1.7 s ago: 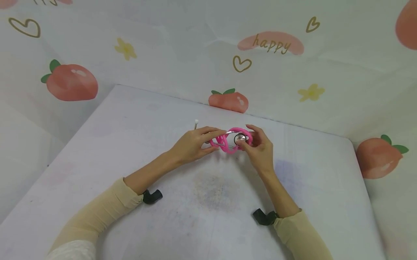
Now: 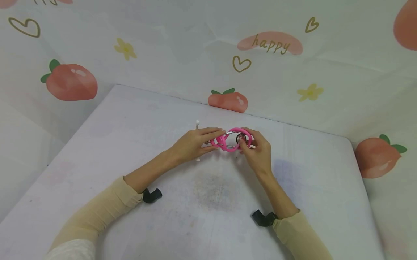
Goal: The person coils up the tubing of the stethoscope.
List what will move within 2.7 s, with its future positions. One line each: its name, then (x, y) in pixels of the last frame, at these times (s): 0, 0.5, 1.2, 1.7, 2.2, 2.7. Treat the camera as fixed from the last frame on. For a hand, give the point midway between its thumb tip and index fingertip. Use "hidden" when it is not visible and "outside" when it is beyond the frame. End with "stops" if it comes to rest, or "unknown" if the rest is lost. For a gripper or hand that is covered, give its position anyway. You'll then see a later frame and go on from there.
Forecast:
left hand: (218, 143) (217, 142) (217, 139) (216, 134) (212, 135) (211, 135)
right hand: (239, 135) (239, 139) (242, 143) (249, 145) (248, 148) (248, 151)

